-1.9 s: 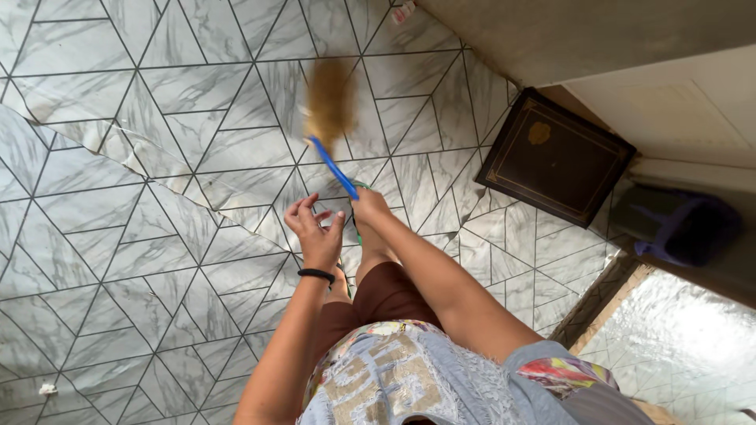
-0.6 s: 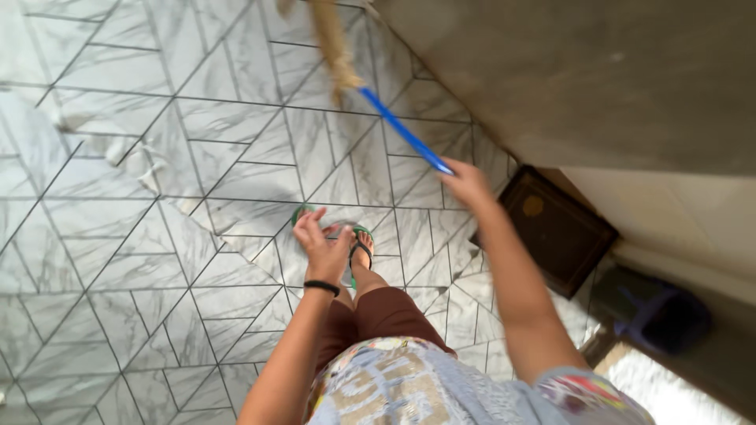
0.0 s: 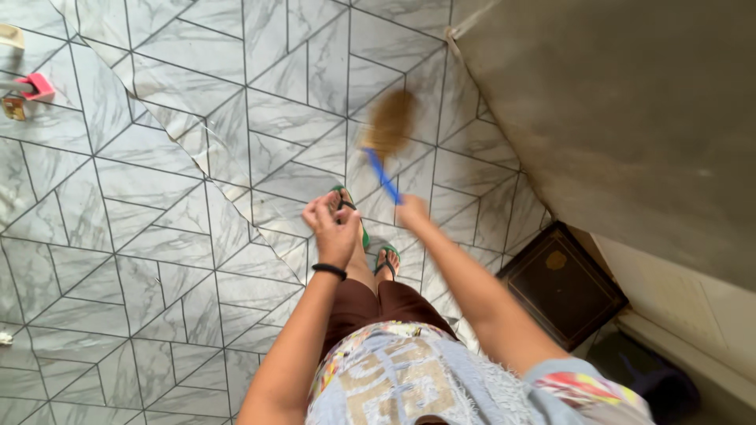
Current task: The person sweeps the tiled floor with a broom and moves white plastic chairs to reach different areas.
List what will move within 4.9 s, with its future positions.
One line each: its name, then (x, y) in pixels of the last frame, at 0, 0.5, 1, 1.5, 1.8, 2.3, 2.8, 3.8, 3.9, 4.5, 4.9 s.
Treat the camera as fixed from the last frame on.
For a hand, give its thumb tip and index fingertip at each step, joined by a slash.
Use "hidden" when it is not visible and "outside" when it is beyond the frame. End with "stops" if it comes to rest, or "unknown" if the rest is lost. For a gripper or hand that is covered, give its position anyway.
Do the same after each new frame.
straw broom with blue handle: (372, 153) (388, 50) (319, 23) outside outside outside (433, 243) (231, 116) (299, 176) (160, 91) (208, 213)
left hand: (356, 213)/(332, 193) (321, 156)/(293, 134) (336, 109)/(306, 93) (363, 40)/(329, 25) (354, 41)/(319, 32) (320, 83)/(285, 91) (408, 195)/(392, 202) (319, 80)/(304, 116) (311, 100)/(299, 132) (273, 170)/(271, 190) (257, 193)/(256, 214)
right hand: (399, 206)/(400, 202) (453, 154)/(457, 132) (366, 85)/(369, 82) (513, 29)/(518, 21) outside outside/(373, 0) (441, 162)/(444, 167) (340, 55)/(345, 49) (370, 87)/(372, 75) (198, 53)/(193, 43) (291, 139)/(289, 135)

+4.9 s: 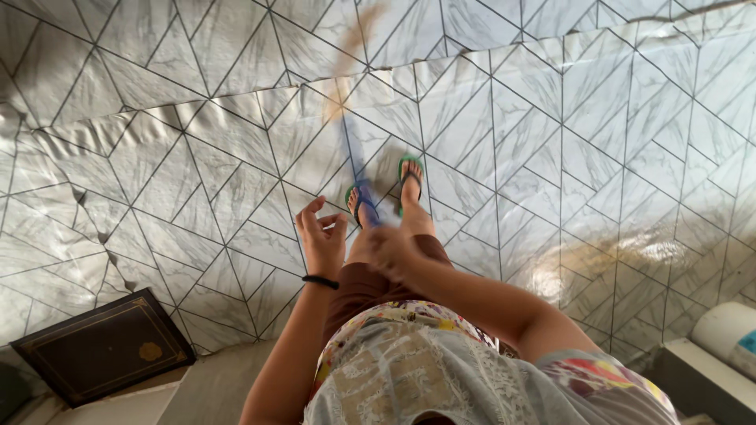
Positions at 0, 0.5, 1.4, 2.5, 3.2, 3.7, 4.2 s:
straw broom with blue handle: (345, 120) (374, 82) (540, 49) (641, 50) (547, 22) (361, 59) (580, 10)
left hand: (344, 217)/(326, 202) (343, 203)/(321, 190) (413, 138)/(391, 120) (434, 111)/(415, 84) (445, 82)/(416, 49) (400, 139)/(361, 127) (403, 126)/(366, 112)
right hand: (374, 230)/(378, 233) (395, 136)/(401, 140) (546, 100)/(550, 104) (585, 118)/(588, 116) (560, 117)/(554, 107) (420, 119)/(418, 117) (577, 106)/(572, 100)

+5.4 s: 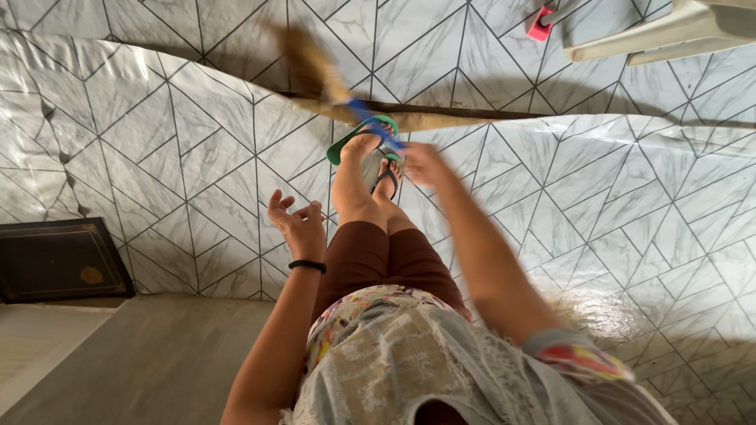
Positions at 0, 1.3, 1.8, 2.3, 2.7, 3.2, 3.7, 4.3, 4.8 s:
straw broom with blue handle: (351, 104) (445, 37) (202, 155) outside (144, 110) outside outside outside outside
left hand: (316, 204)/(279, 191) (264, 168)/(227, 156) (224, 167)/(185, 157) (207, 172)/(169, 164) (191, 138)/(149, 136) (228, 85)/(187, 83) (229, 37)/(178, 36) outside outside
right hand: (403, 154)/(398, 150) (448, 167)/(448, 153) (284, 181)/(284, 175) (424, 67)/(423, 74) (259, 131)/(268, 138) outside (335, 53)/(343, 61) outside (203, 17)/(204, 18)

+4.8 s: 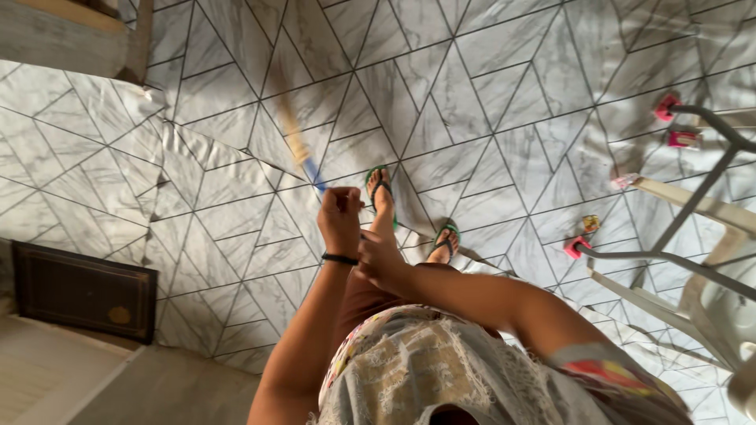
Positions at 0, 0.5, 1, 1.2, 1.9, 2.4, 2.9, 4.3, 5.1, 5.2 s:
straw broom with blue handle: (307, 163) (459, 96) (476, 68) (337, 58) (714, 41) (509, 53) outside outside outside outside
left hand: (355, 191)/(349, 191) (345, 161)/(340, 157) (359, 139)/(351, 130) (363, 126)/(351, 117) (503, 64)/(492, 46) (564, 37)/(558, 13) (509, 13)/outside outside outside outside
right hand: (367, 233)/(369, 238) (497, 141)/(505, 151) (430, 171)/(428, 174) (368, 158)/(374, 163) (662, 93)/(661, 91) (528, 134)/(525, 132) (620, 81)/(616, 80) outside outside outside

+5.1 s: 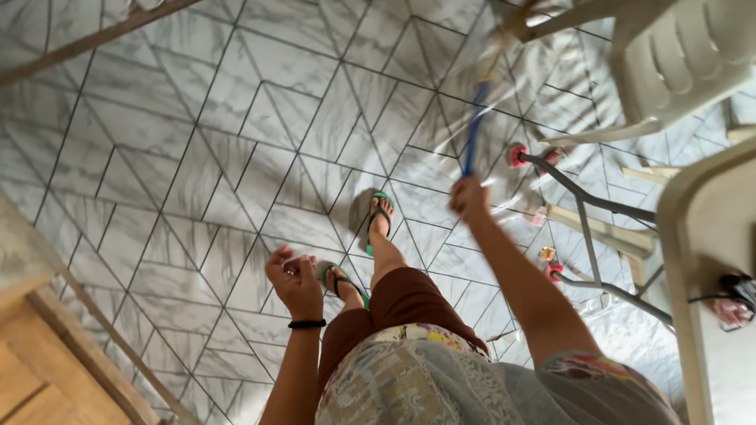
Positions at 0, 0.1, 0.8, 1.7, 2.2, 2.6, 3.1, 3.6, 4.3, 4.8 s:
straw broom with blue handle: (484, 85) (435, 102) (433, 86) outside outside outside outside outside outside outside
white plastic chair: (673, 59) (673, 59) (673, 59) (673, 59) (673, 59) (673, 59) (673, 59) (673, 59) (673, 59) (654, 59)
left hand: (306, 257)/(287, 248) (315, 245)/(297, 235) (324, 182)/(306, 165) (249, 65)/(229, 45) (279, 25)/(261, 3) outside outside outside outside outside
right hand: (461, 180)/(457, 188) (445, 206)/(445, 211) (427, 196)/(426, 203) (456, 67)/(448, 72) (277, 70)/(275, 68) (431, 26)/(431, 28) (473, 23)/(476, 19) (514, 8)/(509, 8) (543, 14)/(539, 14) outside

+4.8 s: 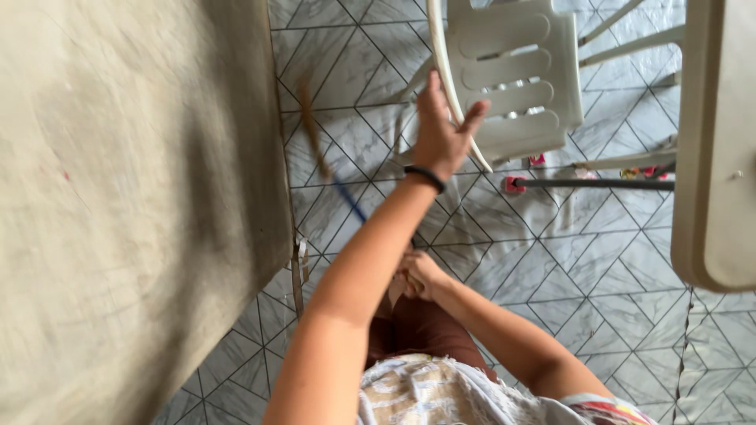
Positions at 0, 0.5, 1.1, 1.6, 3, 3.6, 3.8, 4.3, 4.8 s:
straw broom with blue handle: (334, 179) (341, 59) (375, 141) (406, 129) (485, 146) (491, 201) (455, 126) (457, 22) outside
white plastic chair: (502, 85) (503, 78) (481, 46) (430, 96) outside outside outside outside outside
left hand: (486, 111)/(436, 72) (447, 30)/(426, 9) outside (375, 141)/(361, 124) outside outside outside outside outside
right hand: (401, 257)/(394, 249) (375, 175)/(372, 175) (392, 186)/(391, 186) (411, 200)/(418, 196) (480, 283)/(489, 250) (444, 228)/(448, 227) (423, 143)/(425, 145) (414, 114)/(425, 108) (405, 83)/(408, 77)

